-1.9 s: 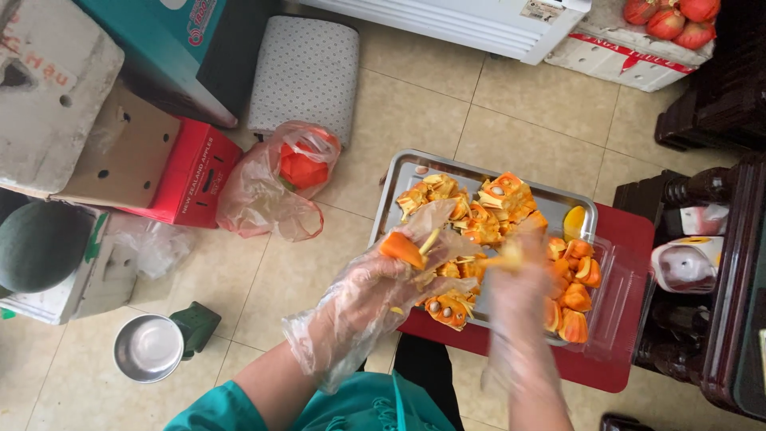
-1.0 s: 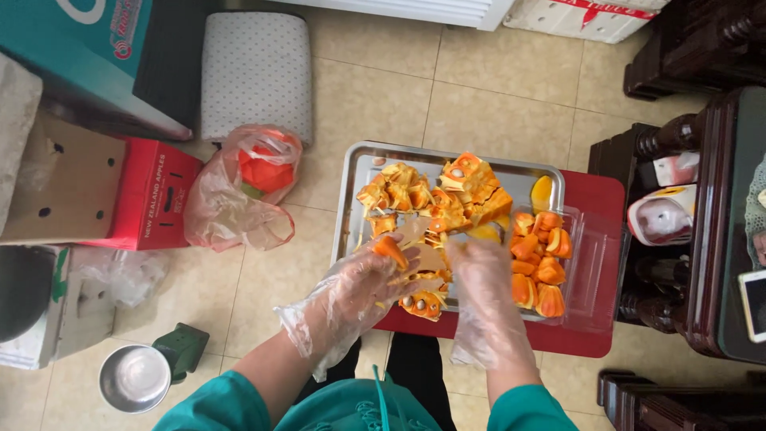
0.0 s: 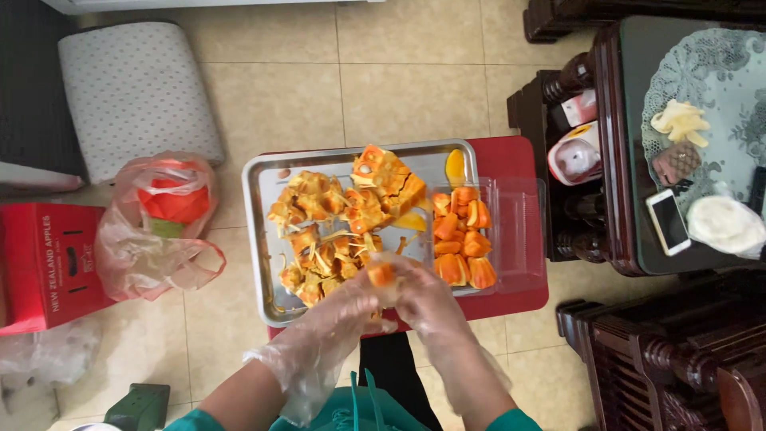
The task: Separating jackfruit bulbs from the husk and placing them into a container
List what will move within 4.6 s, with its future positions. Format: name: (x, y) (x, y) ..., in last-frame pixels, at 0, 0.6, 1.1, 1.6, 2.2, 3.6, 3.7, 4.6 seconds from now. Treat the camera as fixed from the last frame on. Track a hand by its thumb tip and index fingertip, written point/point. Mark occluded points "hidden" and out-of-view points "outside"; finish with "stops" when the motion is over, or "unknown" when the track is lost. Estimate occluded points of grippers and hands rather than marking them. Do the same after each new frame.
peeled orange jackfruit bulb: (382, 274) (471, 209) (466, 204) hidden hidden hidden hidden hidden
small jackfruit chunk with husk: (363, 210) (363, 210) (363, 210) (363, 210) (363, 210) (363, 210) (363, 210) (331, 215)
left hand: (393, 293)/(405, 263) (387, 293)/(375, 258) (348, 288)/(357, 265) (290, 304)/(289, 261) (248, 334)/(236, 303) (311, 296)/(300, 280) (306, 295)/(297, 281) (236, 291)/(238, 280)
right hand: (384, 291)/(380, 268) (456, 220)/(462, 220) (462, 214)/(458, 230) (449, 266)/(449, 269) (351, 255)/(358, 258) (380, 269)/(402, 269) (374, 274)/(398, 269) (332, 222)/(338, 192)

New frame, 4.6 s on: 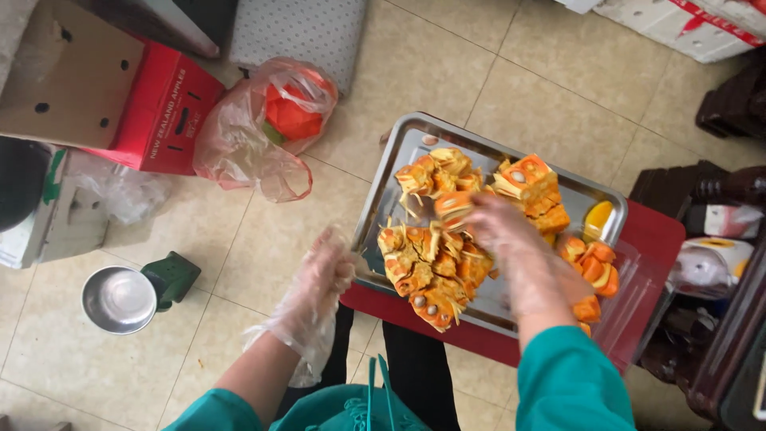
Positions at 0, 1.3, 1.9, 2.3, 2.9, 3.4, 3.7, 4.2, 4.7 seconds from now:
small jackfruit chunk with husk: (455, 208) (384, 275) (412, 294) (407, 278) (425, 325) (462, 263) (418, 216) stops
left hand: (341, 237)/(337, 225) (363, 286)/(394, 262) (395, 312)/(432, 280) (390, 313)/(420, 270) (414, 358)/(419, 307) (337, 303)/(352, 267) (331, 272)/(352, 291) (332, 251)/(355, 242) (392, 281)/(404, 264)
right hand: (461, 219)/(472, 190) (437, 372)/(445, 342) (472, 368)/(475, 339) (469, 368)/(466, 351) (391, 366)/(425, 319) (467, 293)/(469, 272) (461, 257)/(481, 225) (451, 333)/(440, 316) (434, 326)/(397, 324)

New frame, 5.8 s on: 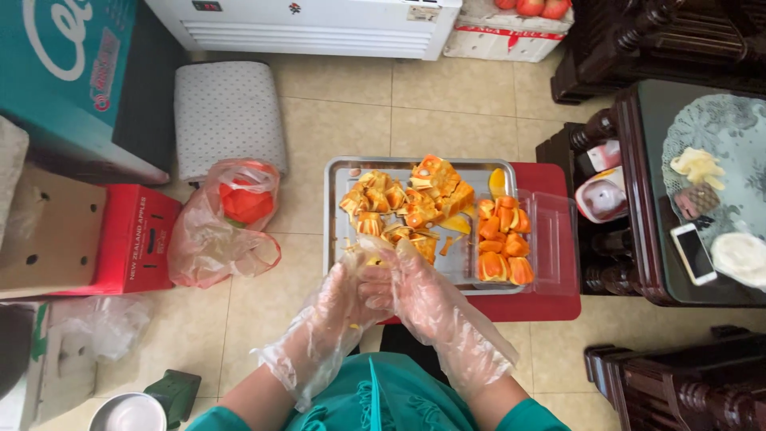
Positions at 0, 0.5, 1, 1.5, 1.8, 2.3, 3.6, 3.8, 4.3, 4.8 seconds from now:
clear clamshell container of jackfruit bulbs: (522, 242) (522, 242) (522, 242) (530, 240) (522, 223) (504, 229) (522, 217) (530, 225) (503, 218) (503, 218)
left hand: (342, 256)/(377, 261) (324, 246)/(364, 246) (350, 273)/(323, 247) (394, 263)/(371, 247) (405, 262)/(379, 248) (394, 273)/(368, 261) (470, 264)/(464, 261) (477, 255)/(485, 277) (389, 279)/(401, 266) (325, 295)/(341, 281)
right hand: (410, 249)/(380, 250) (415, 266)/(376, 245) (538, 309)/(560, 310) (612, 306)/(588, 298) (537, 249)/(527, 264) (497, 266)/(494, 247) (538, 288)/(544, 256) (584, 296)/(588, 281) (496, 246)/(498, 219) (379, 229)/(387, 222)

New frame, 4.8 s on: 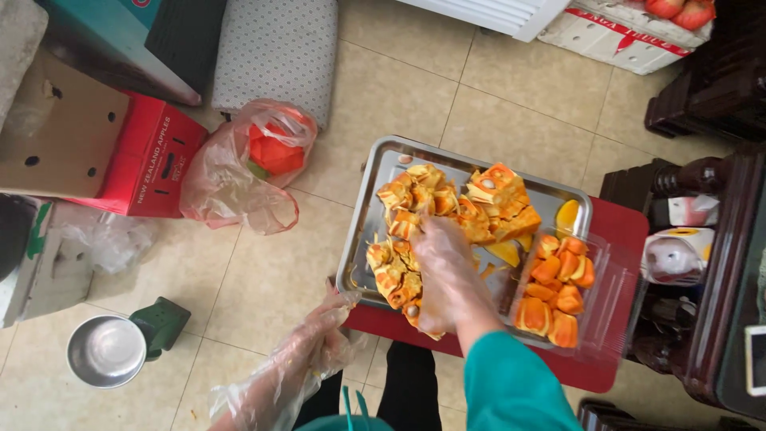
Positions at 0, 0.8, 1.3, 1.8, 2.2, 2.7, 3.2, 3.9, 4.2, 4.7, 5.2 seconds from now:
small jackfruit chunk with husk: (405, 224) (387, 226) (432, 271) (474, 313) (465, 250) hidden hidden hidden hidden hidden hidden
orange jackfruit bulb: hidden hidden hidden (414, 295) (389, 271) (425, 280) (434, 307) (410, 299) (399, 287) (433, 277) (433, 291)
left hand: (340, 314)/(362, 296) (332, 300)/(345, 291) (428, 314)/(424, 243) (434, 294)/(456, 285) (393, 261)/(425, 254) (434, 269)/(436, 265) (441, 276)/(455, 280) (422, 286)/(423, 305) (402, 269)/(405, 296) (414, 332)/(435, 299) (426, 311)/(434, 277)
right hand: (418, 239)/(428, 233) (392, 230)/(395, 222) (418, 290)/(430, 272) (479, 341)/(475, 311) (437, 270)/(471, 260) (434, 291)/(442, 250) (440, 296)/(426, 272) (501, 260)/(496, 238) (459, 241)/(458, 236) (447, 291)/(445, 258) (482, 293)/(494, 253)

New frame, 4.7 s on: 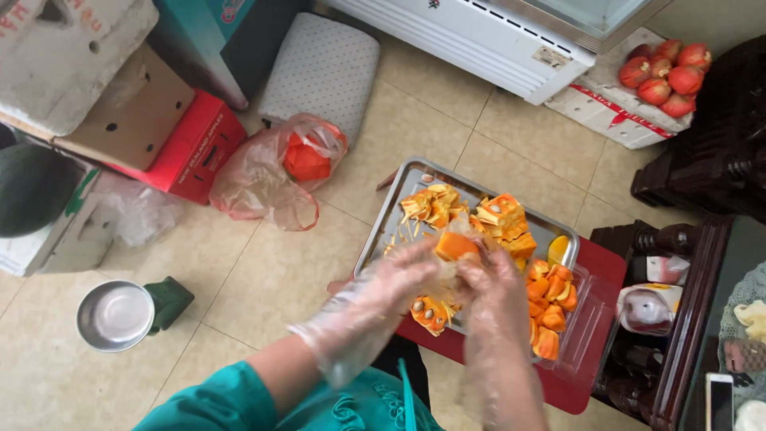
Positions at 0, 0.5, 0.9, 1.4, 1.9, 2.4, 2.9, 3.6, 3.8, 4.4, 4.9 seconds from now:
orange jackfruit bulb: (456, 247) (449, 266) (454, 262) (459, 256) (456, 252) (455, 252) (454, 262) (421, 260) (415, 264) (434, 275) (477, 291)
left hand: (447, 268)/(458, 258) (443, 280)/(450, 257) (444, 272)/(446, 251) (447, 276)/(447, 250) (454, 274)/(455, 254) (455, 270)/(461, 255) (463, 271)/(469, 268) (422, 274)/(427, 255) (411, 274)/(414, 249) (428, 286)/(430, 223) (481, 312)/(476, 245)
right hand: (461, 264)/(462, 242) (490, 264)/(501, 239) (478, 253)/(477, 248) (479, 272)/(479, 249) (473, 264)/(475, 246) (469, 263)/(465, 255) (474, 274)/(477, 257) (492, 251)/(497, 248) (446, 260)/(442, 260) (487, 268)/(485, 259) (502, 285)/(502, 280)

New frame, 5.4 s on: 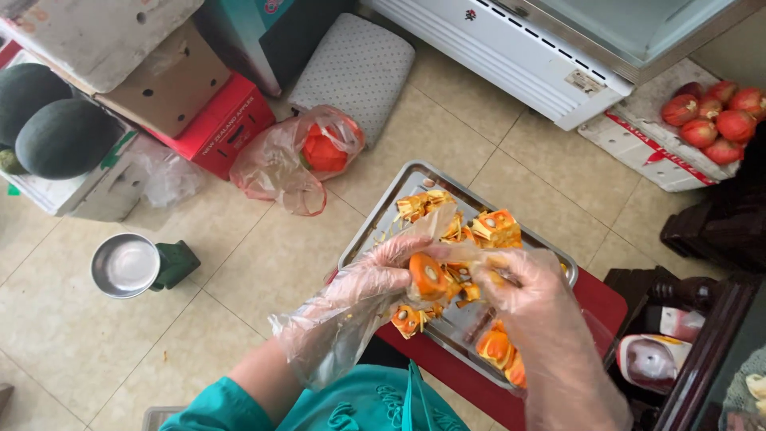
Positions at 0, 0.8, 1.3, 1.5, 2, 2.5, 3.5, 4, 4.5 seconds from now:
orange jackfruit bulb: (427, 277) (331, 277) (38, 372) outside outside outside outside outside outside
left hand: (411, 280)/(425, 239) (312, 272)/(344, 275) (27, 390)/(69, 358) outside outside outside outside outside outside
right hand: (469, 270)/(468, 271) (468, 214)/(461, 211) (206, 213)/(210, 210) (96, 254)/(104, 249) outside outside outside outside outside

